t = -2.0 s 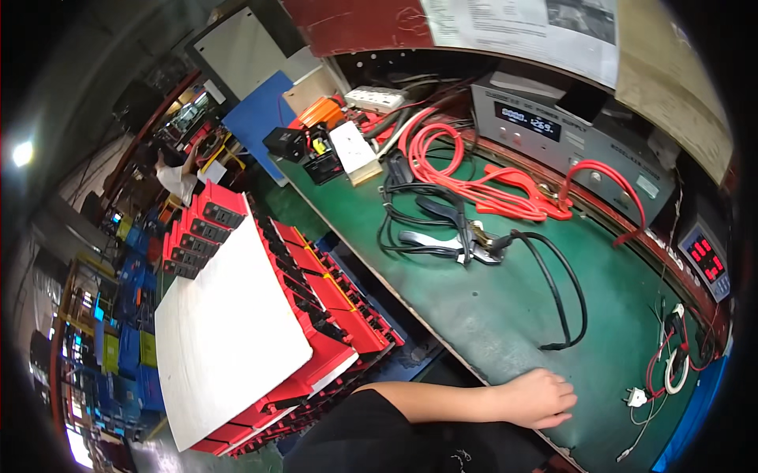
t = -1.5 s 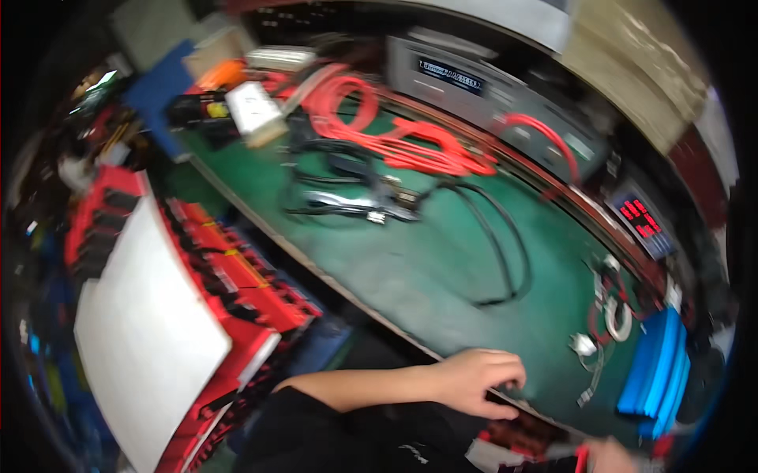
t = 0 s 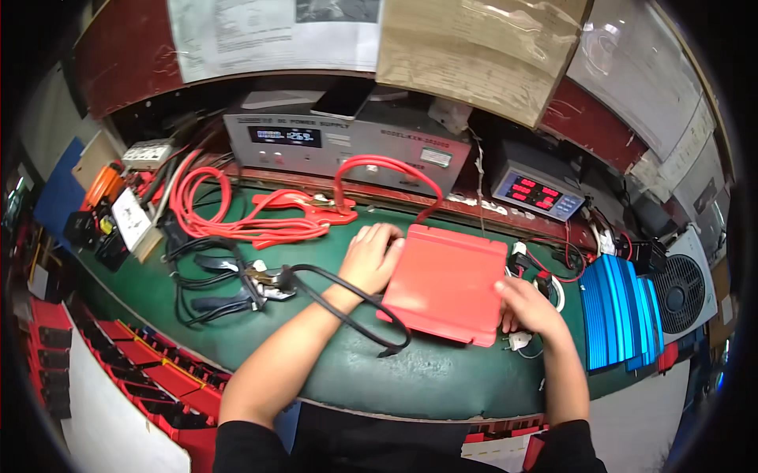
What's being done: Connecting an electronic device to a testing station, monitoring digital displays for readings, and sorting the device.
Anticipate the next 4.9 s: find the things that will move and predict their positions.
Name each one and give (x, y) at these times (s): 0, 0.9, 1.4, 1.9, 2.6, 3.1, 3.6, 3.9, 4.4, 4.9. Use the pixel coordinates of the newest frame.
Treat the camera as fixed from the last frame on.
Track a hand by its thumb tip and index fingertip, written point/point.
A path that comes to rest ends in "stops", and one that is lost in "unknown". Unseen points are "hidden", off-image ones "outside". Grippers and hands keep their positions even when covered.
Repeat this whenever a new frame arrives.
red power inverter: (445, 284) (447, 291) (439, 287) (453, 287) (453, 286) (442, 290) (443, 291) (431, 294) stops
left hand: (398, 241)/(393, 237) (383, 243)/(377, 258) (382, 231)/(383, 233) (360, 209)/(360, 225) (327, 277)/(327, 282) (347, 293)/(341, 308) (377, 299)/(372, 297) (380, 298)/(374, 299) stops
right hand: (491, 289)/(492, 298) (468, 351)/(456, 319) (458, 346)/(450, 314) (511, 282)/(496, 274) (464, 312)/(475, 305) (450, 343)/(446, 307) (473, 335)/(468, 302) (470, 323)/(461, 290) stops

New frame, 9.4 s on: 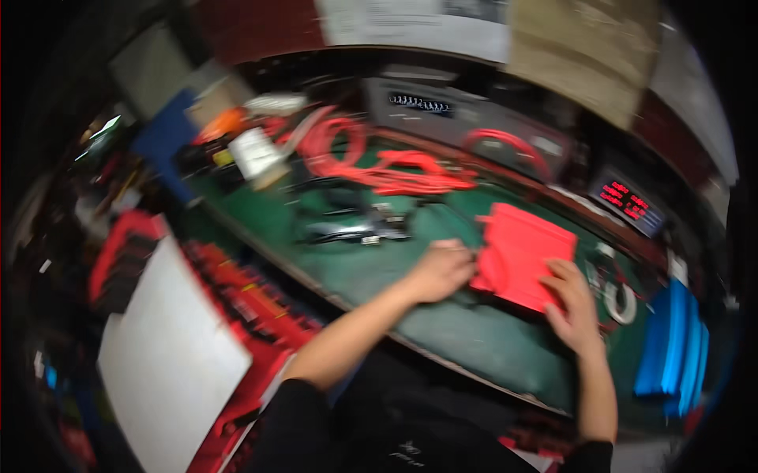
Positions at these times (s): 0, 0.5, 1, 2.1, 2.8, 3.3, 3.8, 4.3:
red power inverter: (523, 257) (534, 274) stops
thick red power cable: (507, 138) (507, 138) (502, 115) (483, 143) (503, 136) (499, 136) (505, 140) (505, 144)
left hand: (468, 274)/(465, 266) (497, 219)/(488, 220) (489, 229)/(485, 229) (487, 226)/(486, 229) (502, 233)/(497, 227) (498, 233)/(492, 227) (501, 245)/(497, 236) (499, 247)/(503, 232)
right hand: (546, 307)/(545, 280) (553, 230)/(555, 223) (524, 176)/(529, 187) (493, 217)/(502, 209) (517, 211)/(520, 214) (513, 210)/(518, 216) (519, 210)/(525, 221) (511, 221)/(514, 225)

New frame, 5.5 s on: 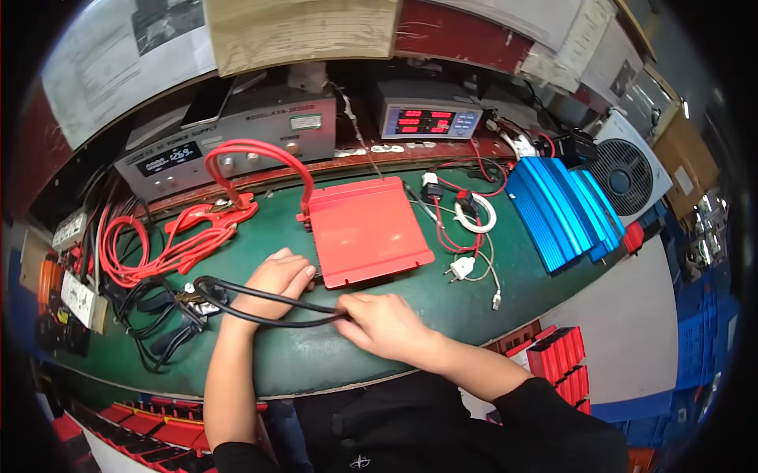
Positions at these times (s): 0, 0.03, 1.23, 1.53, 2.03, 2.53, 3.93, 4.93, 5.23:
red power inverter: (368, 231) (368, 231) (368, 231) (368, 231) (368, 231) (368, 231) (368, 231) (357, 257) (346, 255)
thick black power cable: (270, 299) (270, 301) (254, 272) (259, 266) (256, 253) (259, 255) (292, 270) stops
white plug with red wires: (462, 267) (462, 267) (462, 267) (462, 267) (462, 267) (462, 267) hidden (418, 265) (417, 261)
left hand: (314, 276)/(305, 281) (314, 274)/(305, 280) (301, 268)/(298, 275) (304, 290)/(300, 277) (292, 285)/(279, 278) (282, 299)/(272, 286) (313, 300)/(298, 300) (416, 297)/(407, 252) (422, 305)/(413, 257)
right hand: (336, 323)/(345, 309) (339, 320)/(347, 308) (317, 273)/(316, 258) (307, 274)/(310, 258) (285, 269)/(292, 258) (287, 272)/(290, 261) (432, 276)/(438, 259) (415, 278)/(421, 263) (414, 276)/(420, 259)

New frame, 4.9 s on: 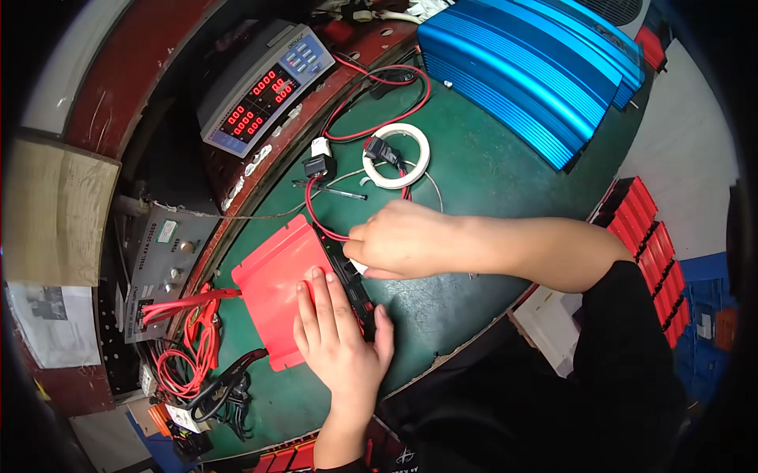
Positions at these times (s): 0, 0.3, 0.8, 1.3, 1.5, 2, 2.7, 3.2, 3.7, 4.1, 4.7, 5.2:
red power inverter: (298, 291) (289, 295) (301, 293) (301, 293) (303, 294) (299, 295) (295, 296) (295, 299) (296, 297) (295, 297) (293, 298) (282, 308)
USB test connector on thin wire: (480, 267) (480, 267) (480, 267) (443, 290) (401, 326) (364, 287) (360, 291) (360, 296) stops
left hand: (373, 305)/(326, 273) (383, 311)/(334, 275) (242, 333)/(256, 331) (215, 276)/(231, 288) (214, 272)/(233, 281) (201, 295)/(228, 269) (199, 304)/(226, 269) (209, 290)/(235, 269) (204, 295)/(231, 268) (205, 291)/(233, 269) (203, 291)/(233, 269) (216, 288)/(244, 265)
right hand: (371, 273)/(368, 252) (362, 279)/(360, 253) (402, 241)/(423, 217) (433, 268)/(424, 254) (438, 307)/(427, 295) (392, 280)/(388, 266) (387, 287)/(385, 270) (387, 300)/(388, 280) (382, 306)/(387, 284) (378, 308)/(388, 286) (380, 303)/(391, 284) (391, 302)/(388, 284)

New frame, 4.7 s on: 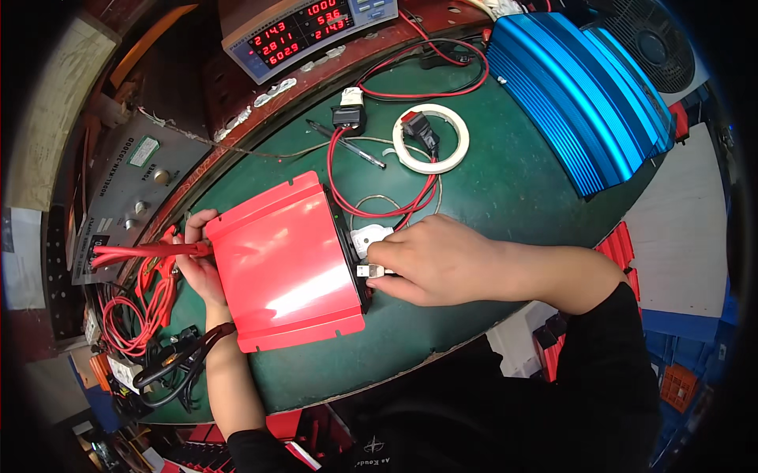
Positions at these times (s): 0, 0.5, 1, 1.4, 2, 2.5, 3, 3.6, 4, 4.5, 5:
red power inverter: (285, 261) (271, 271) (284, 266) (278, 262) stops
left hand: (171, 235)/(212, 215) (188, 233)/(226, 211) (208, 212)/(238, 199) (204, 221)/(234, 204) (172, 210)/(163, 204) (187, 200)/(157, 208) (197, 194)/(163, 202) (193, 199)/(154, 206) (193, 199)/(156, 206) (196, 194)/(163, 203) (195, 197)/(157, 206)
right hand: (381, 285)/(397, 266) (393, 286)/(393, 265) (403, 262)/(399, 245) (390, 261)/(393, 243) (408, 147)/(399, 149) (447, 90)/(444, 60) (438, 115)/(425, 81) (421, 130)/(408, 97) (419, 133)/(403, 102) (424, 134)/(407, 107) (423, 138)/(406, 112)

